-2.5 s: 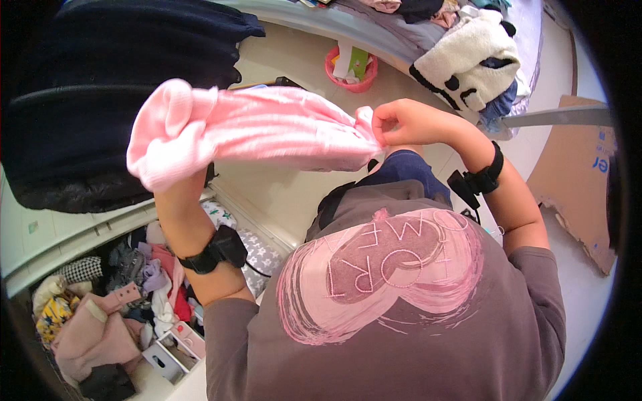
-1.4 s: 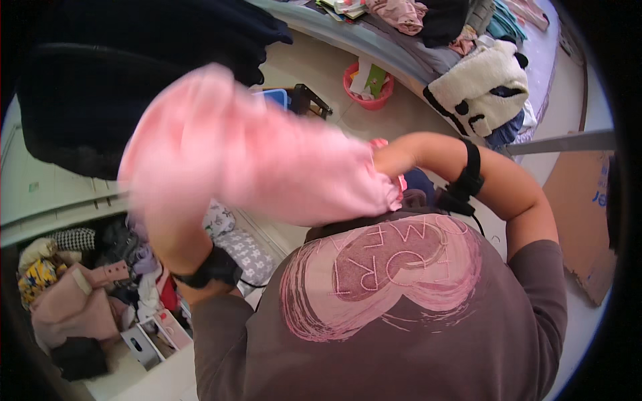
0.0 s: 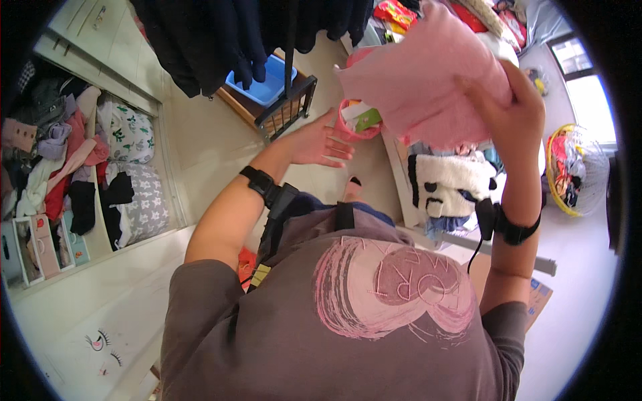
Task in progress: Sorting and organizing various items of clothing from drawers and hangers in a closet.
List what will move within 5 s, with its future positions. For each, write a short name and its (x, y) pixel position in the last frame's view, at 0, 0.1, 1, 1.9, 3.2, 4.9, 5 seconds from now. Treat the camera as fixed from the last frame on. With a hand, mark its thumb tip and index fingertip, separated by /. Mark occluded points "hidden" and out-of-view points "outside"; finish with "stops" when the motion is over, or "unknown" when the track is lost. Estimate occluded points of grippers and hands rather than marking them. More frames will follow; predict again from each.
pink dotted garment: (431, 85) (436, 99) (391, 190) (337, 116) (103, 198) hidden hidden
left hand: (335, 111)/(347, 137) (338, 101)/(363, 128) (353, 226)/(369, 220) (295, 85)/(331, 93) (89, 202)/(103, 184) unknown
right hand: (459, 86)/(483, 64) (466, 122)/(493, 88) (399, 157)/(380, 166) (353, 93)/(333, 99) (193, 127)/(192, 134) (122, 85)/(125, 89) (121, 86)/(124, 90)

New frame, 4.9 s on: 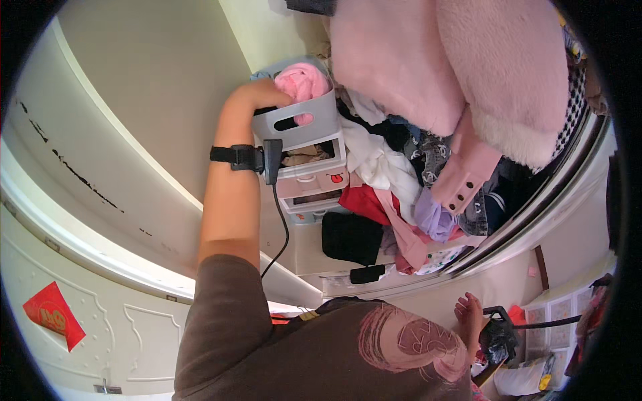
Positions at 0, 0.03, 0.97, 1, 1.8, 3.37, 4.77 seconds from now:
pink fur coat: (446, 65) (446, 65) (460, 58) (457, 52) outside (447, 22) (497, 56)
dark gray garment: (309, 6) (309, 6) (309, 6) (309, 6) outside hidden (219, 6)
left hand: (292, 103)/(286, 86) (290, 99)/(281, 81) (462, 84)/(418, 38) (466, 84)/(424, 38) unknown
right hand: (472, 296)/(468, 294) (471, 296)/(467, 294) (493, 307)/(490, 305) (501, 301)/(498, 299) unknown

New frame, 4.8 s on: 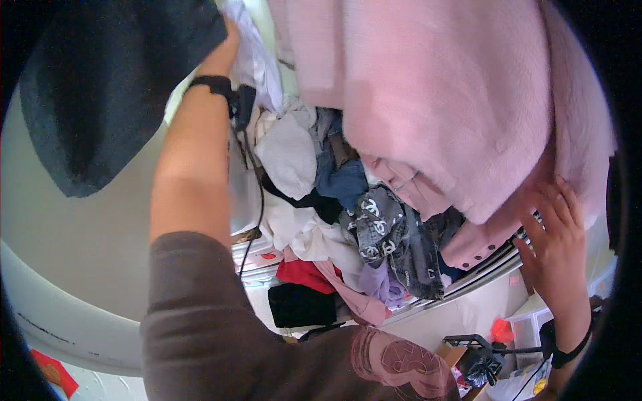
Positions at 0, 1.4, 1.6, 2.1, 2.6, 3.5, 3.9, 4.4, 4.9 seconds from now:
lavender patterned underwear: (256, 60) (345, 321) (358, 349) (361, 337) (389, 345) (414, 398) (380, 358) (394, 375) (419, 359)
pink fur coat: (451, 100) (434, 201) stops
left hand: (223, 18)/(215, 15) (334, 292)/(315, 273) (370, 324)/(359, 305) (382, 333)/(379, 321) (410, 334)/(416, 326) (424, 324)/(422, 324) (414, 368)/(426, 353) (413, 350)/(419, 337) (385, 353)/(383, 338)
right hand: (528, 239)/(532, 208) (377, 293)/(388, 284) (366, 301)/(371, 295) (388, 324)/(389, 312) (426, 336)/(433, 321) outside (392, 380)/(401, 361) (425, 360)/(419, 354) (460, 378)/(471, 373)

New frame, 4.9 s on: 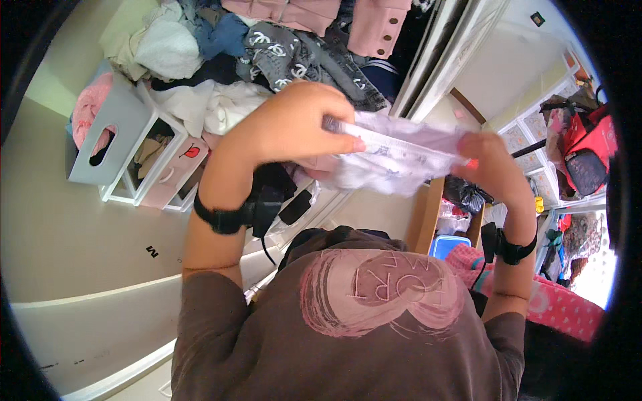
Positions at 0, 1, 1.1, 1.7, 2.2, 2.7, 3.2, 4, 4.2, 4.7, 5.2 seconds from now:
lavender patterned underwear: (396, 152) (377, 152) (371, 142) (393, 138) (395, 122) (366, 161) (325, 165) (220, 174) (162, 175) (214, 182) hidden
left hand: (351, 149)/(340, 137) (361, 106)/(344, 101) (328, 98)/(312, 89) (293, 84)/(290, 83) (363, 90)/(348, 56) (347, 118)/(336, 97) (290, 158)/(287, 148) (206, 168)/(205, 159) (144, 176)/(149, 173) (199, 188)/(202, 185) (223, 132)/(230, 137)
right hand: (457, 169)/(465, 160) (472, 120)/(474, 118) (471, 133)/(478, 131) (485, 104)/(481, 104) (425, 129)/(435, 112) (410, 136)/(408, 99) (358, 144)/(357, 132) (317, 147)/(307, 143) (360, 145)/(354, 146) (401, 166)/(396, 166) (396, 170)/(392, 171)

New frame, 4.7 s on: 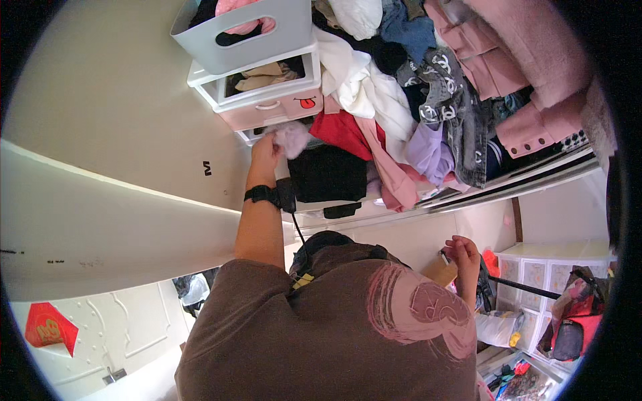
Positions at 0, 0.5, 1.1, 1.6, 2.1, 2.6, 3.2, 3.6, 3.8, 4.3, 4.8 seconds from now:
white sleeveless top: (363, 88) (360, 86) (378, 78) (406, 118) (513, 199) (524, 277) (455, 321) (457, 301) (441, 300) (467, 312) (422, 308)
left hand: (275, 133)/(278, 132) (351, 109)/(348, 115) (441, 118)/(430, 137) (379, 161)/(387, 166) (430, 136)/(451, 135) unknown
right hand: (459, 241)/(454, 238) (454, 241)/(449, 239) (464, 189)/(447, 187) (471, 120)/(458, 107) (577, 254)/(577, 222) (548, 313)/(540, 310) (544, 327)/(560, 297) (504, 338)/(516, 318) (458, 322)/(488, 309) (490, 370)/(500, 355) (489, 329)/(507, 307)

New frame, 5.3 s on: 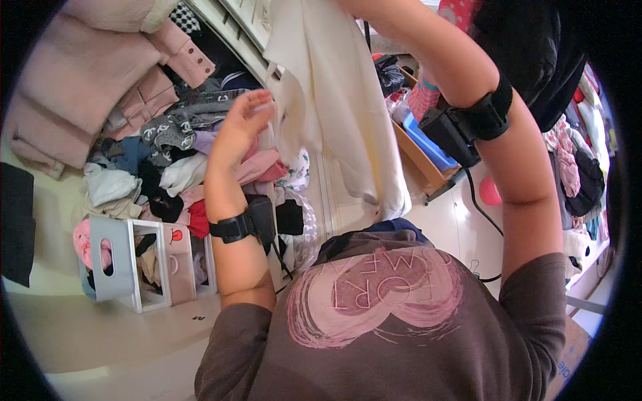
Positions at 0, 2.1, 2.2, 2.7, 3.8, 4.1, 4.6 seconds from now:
white sleeveless top: (336, 110) (332, 60) (350, 54) (464, 40) (518, 215) (576, 255) hidden
left hand: (273, 109)/(269, 94) (144, 11)/(153, 6) (172, 28)/(194, 17) (355, 51)/(390, 38) (340, 119)/(377, 69) (541, 268)/(544, 230) unknown

